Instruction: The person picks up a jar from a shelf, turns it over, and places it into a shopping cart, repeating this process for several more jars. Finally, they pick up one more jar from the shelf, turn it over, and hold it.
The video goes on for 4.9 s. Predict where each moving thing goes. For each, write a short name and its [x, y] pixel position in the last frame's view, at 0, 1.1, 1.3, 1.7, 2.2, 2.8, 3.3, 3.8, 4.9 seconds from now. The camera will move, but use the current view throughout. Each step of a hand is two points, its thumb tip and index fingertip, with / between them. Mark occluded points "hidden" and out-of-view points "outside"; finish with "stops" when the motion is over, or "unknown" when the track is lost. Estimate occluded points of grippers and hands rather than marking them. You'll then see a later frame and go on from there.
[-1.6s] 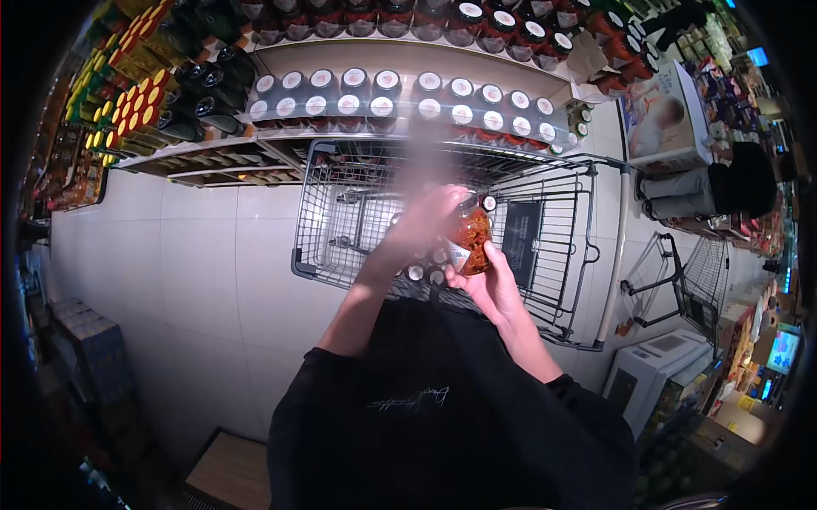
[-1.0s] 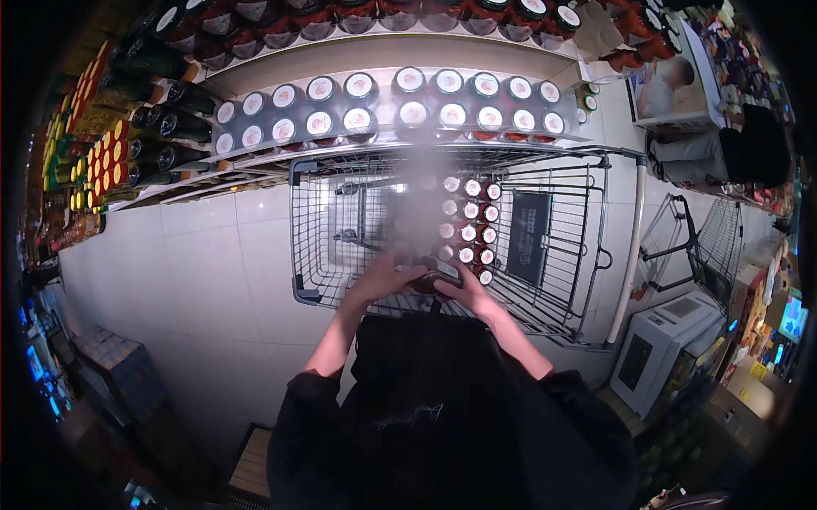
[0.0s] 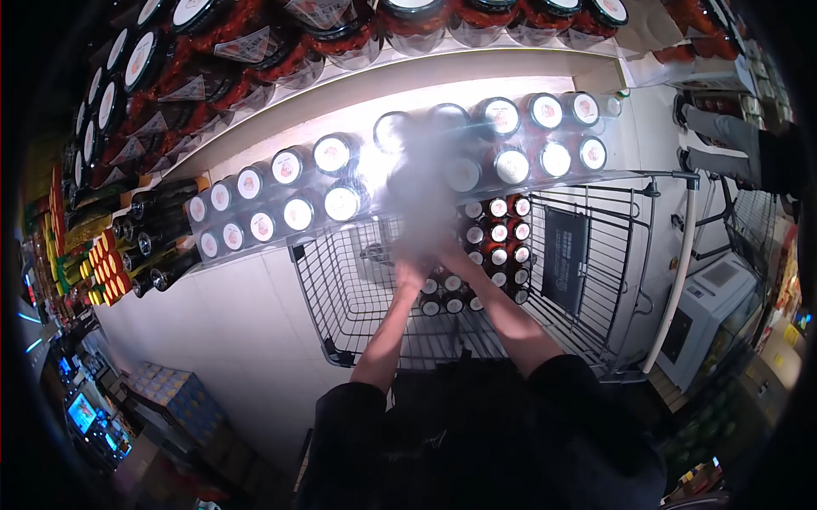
chili sauce jar with pale diamond label: hidden outside outside outside outside outside outside [312, 2] [502, 341]
left hand: [434, 262]/[421, 238] [420, 269]/[407, 249] [418, 287]/[409, 271] [407, 306]/[397, 292] [435, 321]/[425, 299] outside outside unknown
right hand: [429, 245]/[426, 235] [453, 262]/[452, 253] [481, 268]/[484, 261] [503, 285]/[503, 282] [486, 311]/[488, 306] [529, 202]/[477, 166] [424, 23]/[393, 6] [456, 65]/[395, 19] [544, 431]/[480, 443]

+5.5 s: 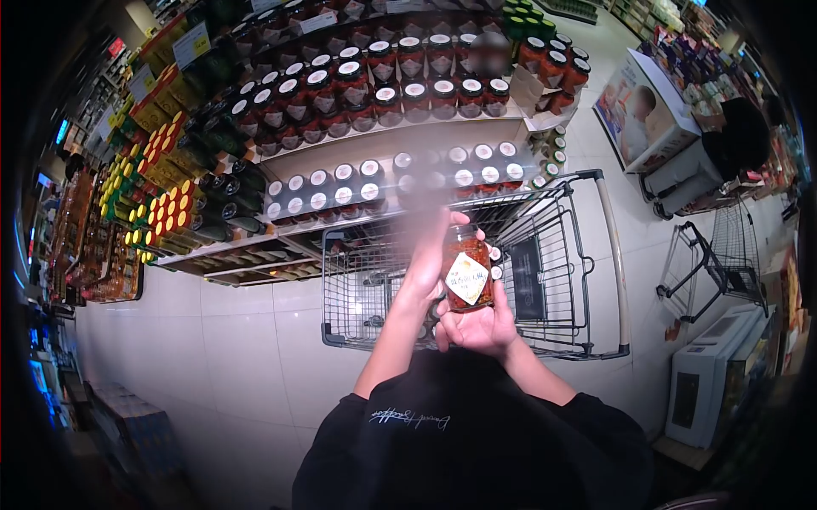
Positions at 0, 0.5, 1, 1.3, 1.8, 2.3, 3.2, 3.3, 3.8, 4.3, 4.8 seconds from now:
chili sauce jar with pale diamond label: [467, 269] [462, 263] [464, 251] [461, 262] [464, 263] [461, 265] stops
left hand: [442, 211]/[464, 219] [429, 207]/[459, 213] [401, 216]/[435, 203] [400, 220]/[428, 213] [401, 223]/[426, 216] [400, 222]/[427, 216] [409, 228]/[429, 222] unknown
right hand: [502, 277]/[439, 299] [494, 271]/[440, 294] [443, 286]/[470, 261] [431, 308]/[465, 271] [429, 309]/[464, 273] [425, 310]/[459, 275] [426, 317]/[461, 276] [427, 317]/[461, 277] [426, 321]/[461, 281] [426, 322]/[461, 282] [422, 325]/[455, 284]

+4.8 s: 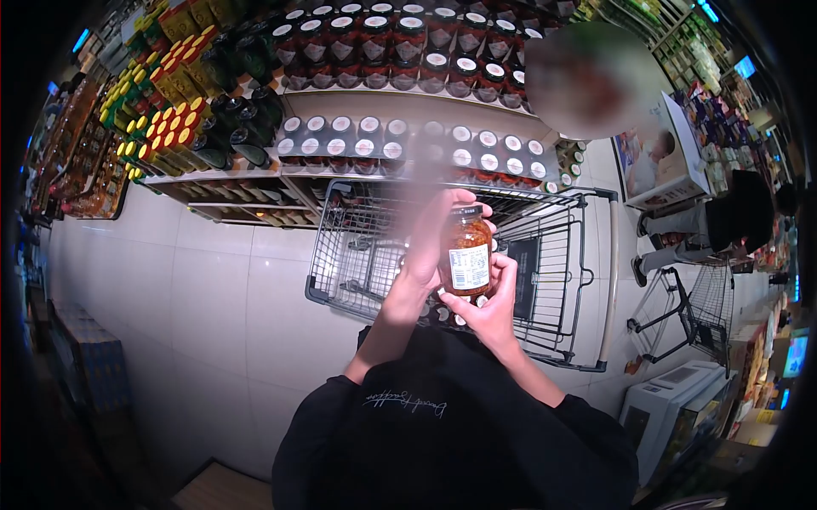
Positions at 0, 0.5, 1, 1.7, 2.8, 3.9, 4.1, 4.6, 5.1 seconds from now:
chili sauce jar with pale diamond label: [468, 252] [469, 247] [461, 254] [434, 276] hidden hidden hidden hidden [421, 223]
left hand: [448, 195]/[471, 199] [446, 193]/[465, 194] [447, 208]/[459, 213] [438, 283]/[426, 263] [423, 221]/[421, 205] [416, 237]/[414, 225] [412, 233]/[413, 220] [412, 238]/[417, 222] [417, 240]/[410, 222]
right hand: [442, 296]/[483, 261] [446, 283]/[477, 243] [467, 275]/[447, 259] [445, 294]/[447, 266] [417, 237]/[416, 234] [419, 235]/[425, 228] [415, 232]/[421, 225] [416, 245]/[422, 236] [439, 275]/[440, 272]

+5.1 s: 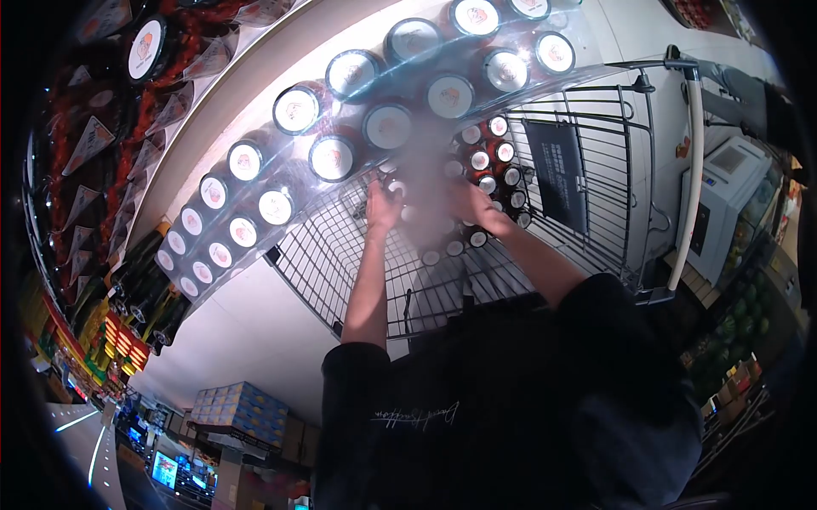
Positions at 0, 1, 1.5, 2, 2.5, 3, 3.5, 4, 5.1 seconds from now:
left hand: [400, 191]/[375, 169] [426, 270]/[416, 253] [447, 307]/[439, 294] [441, 313]/[425, 308] [467, 325]/[436, 311] [468, 328]/[444, 316] [470, 329]/[447, 317] [465, 327]/[441, 314] [455, 236]/[433, 222]
right hand: [451, 203]/[449, 193] [497, 254]/[497, 241] [531, 287]/[533, 274] [541, 284]/[543, 277] [540, 284]/[546, 283] [536, 286]/[545, 288] [537, 288]/[547, 290] [539, 286]/[549, 291] [541, 276]/[548, 285]

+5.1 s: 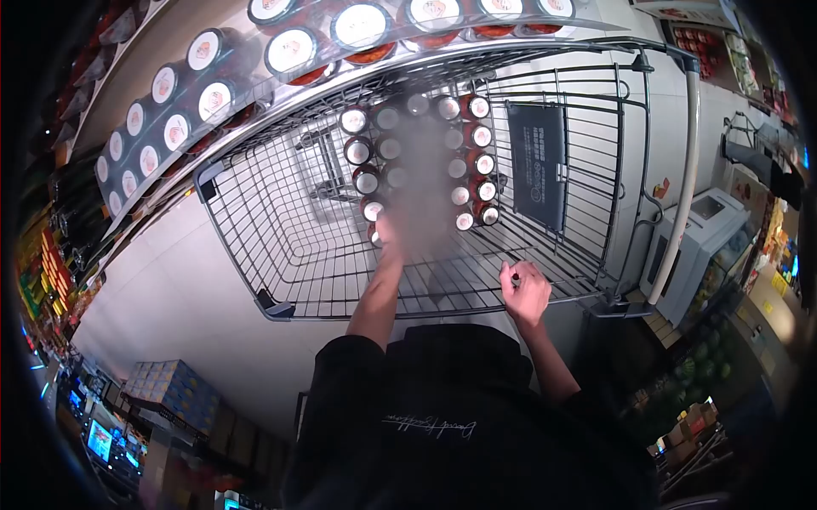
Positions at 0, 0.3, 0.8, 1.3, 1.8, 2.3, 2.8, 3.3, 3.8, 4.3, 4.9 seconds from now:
green-lidded orange sauce jar: hidden hidden hidden [352, 235] [349, 236] [358, 225] [370, 211] [347, 225] [332, 235] [328, 225] [336, 230]
dark-lidded red chili sauce jar: [373, 209] [373, 209] hidden hidden hidden hidden hidden [386, 197] stops
left hand: [412, 219]/[391, 199] [413, 213]/[392, 194] [400, 225]/[382, 208] [358, 242]/[351, 235] [351, 257]/[342, 228] [363, 238]/[354, 222] [405, 185]/[407, 164] [396, 209]/[380, 185] [333, 253]/[322, 228] [348, 225]/[339, 204] [398, 163]/[389, 134]
right hand: [506, 266]/[514, 278] [506, 265]/[514, 276] [470, 237]/[474, 231] [389, 231]/[383, 215] [404, 220]/[403, 220] [421, 199]/[427, 196] [424, 203]/[432, 192] [420, 210]/[428, 193] [413, 214]/[420, 197] [412, 213]/[419, 193] [418, 208]/[423, 186]

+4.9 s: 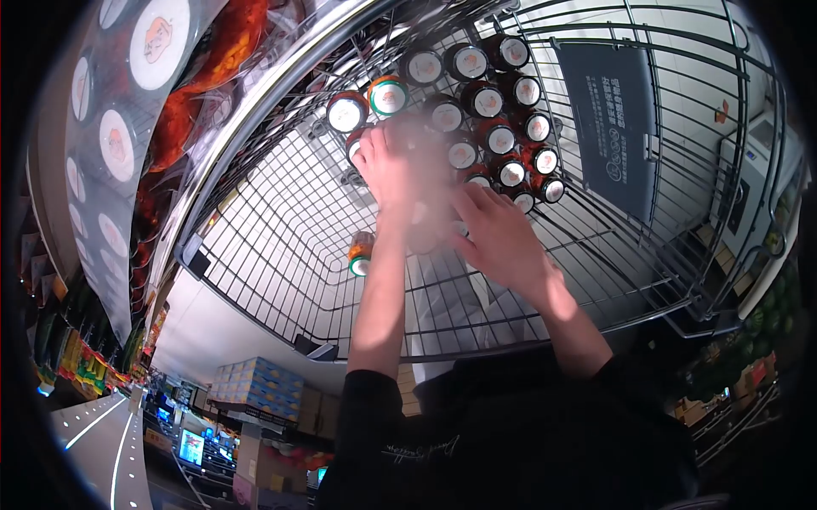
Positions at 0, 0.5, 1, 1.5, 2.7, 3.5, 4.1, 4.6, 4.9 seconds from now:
green-lidded orange sauce jar: [403, 135] [404, 133] [403, 137] [406, 140] [410, 144] [407, 149] [398, 189] [418, 221] [427, 207]
left hand: [417, 151]/[393, 118] [416, 151]/[389, 118] [424, 144]/[390, 117] [422, 144]/[393, 118] [426, 146]/[406, 124] [423, 156]/[404, 123] [403, 194]/[384, 164] [380, 189]/[393, 179] [387, 183]/[397, 172]
right hand: [451, 235]/[453, 201] [440, 238]/[445, 197] [446, 218]/[447, 193] [434, 152]/[437, 154] [434, 146]/[451, 159] [438, 140]/[450, 159] [437, 151]/[448, 156] [412, 207]/[393, 208] [443, 171]/[408, 192]

